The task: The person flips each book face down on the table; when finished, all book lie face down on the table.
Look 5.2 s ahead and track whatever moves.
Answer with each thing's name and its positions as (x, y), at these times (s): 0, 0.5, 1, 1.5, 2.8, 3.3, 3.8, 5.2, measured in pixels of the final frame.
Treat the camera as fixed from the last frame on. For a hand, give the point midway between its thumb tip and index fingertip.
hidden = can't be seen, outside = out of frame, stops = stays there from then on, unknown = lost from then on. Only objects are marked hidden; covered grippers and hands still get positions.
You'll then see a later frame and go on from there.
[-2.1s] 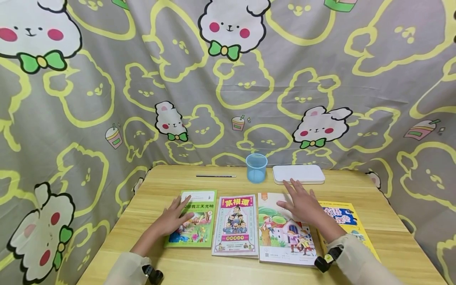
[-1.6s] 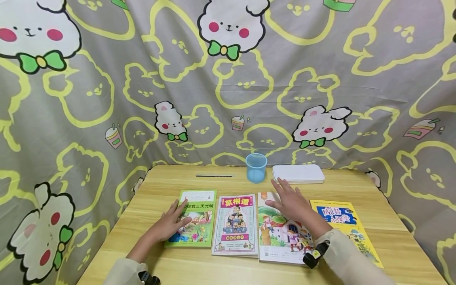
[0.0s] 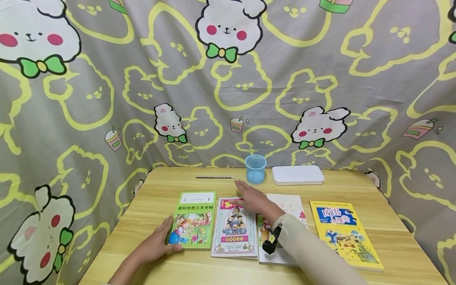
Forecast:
right hand: (232, 192) (222, 194) (215, 194) (212, 196) (212, 199) (213, 199) (213, 198) (209, 197)

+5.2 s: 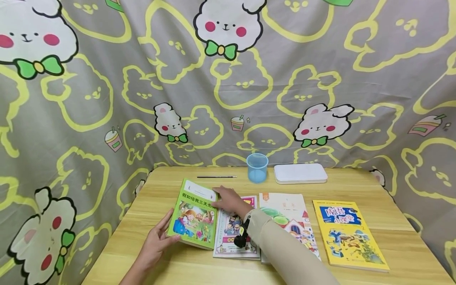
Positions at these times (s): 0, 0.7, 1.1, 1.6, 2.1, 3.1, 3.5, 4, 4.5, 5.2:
left hand: (176, 225) (178, 223) (180, 223) (179, 223) (178, 224) (187, 226) (194, 228) (199, 232) (201, 236) (203, 240)
right hand: (210, 197) (198, 190) (193, 182) (190, 178) (190, 179) (197, 182) (202, 184) (207, 189) (208, 194) (212, 198)

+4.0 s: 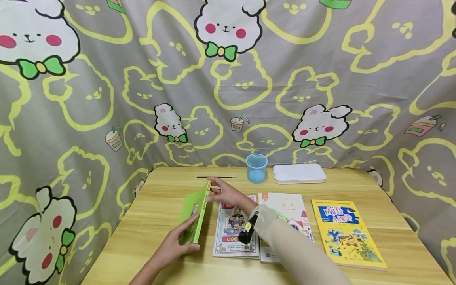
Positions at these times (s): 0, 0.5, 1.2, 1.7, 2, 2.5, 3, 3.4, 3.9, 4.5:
right hand: (207, 188) (208, 193) (212, 198) (214, 201) (214, 202) (213, 203) (213, 203) (215, 202) (223, 201) (236, 200)

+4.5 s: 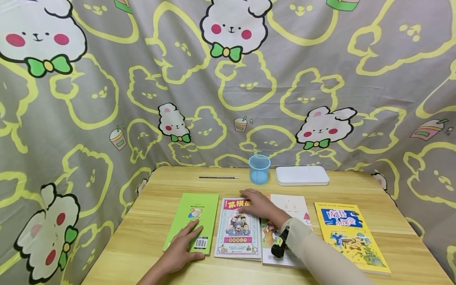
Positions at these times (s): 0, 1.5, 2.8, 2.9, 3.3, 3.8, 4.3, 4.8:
left hand: (204, 243) (214, 245) (219, 248) (219, 248) (218, 244) (219, 240) (219, 232) (218, 231)
right hand: (239, 201) (249, 206) stops

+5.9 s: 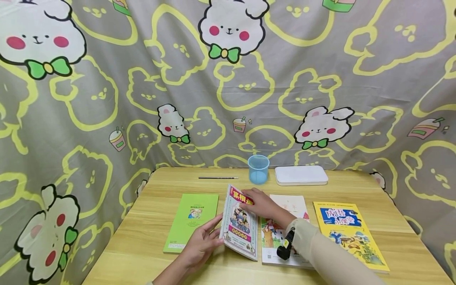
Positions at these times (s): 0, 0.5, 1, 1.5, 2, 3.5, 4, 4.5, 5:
white book with pink title banner: (239, 221) (239, 220) (234, 219) (231, 219) (226, 219) (236, 219) (236, 221) (237, 224) (236, 226)
left hand: (224, 229) (226, 228) (225, 226) (225, 226) (226, 226) (239, 235) (243, 241) (243, 243) (245, 246)
right hand: (241, 199) (233, 190) (230, 185) (228, 185) (228, 186) (243, 188) (248, 193) (253, 201) (253, 204)

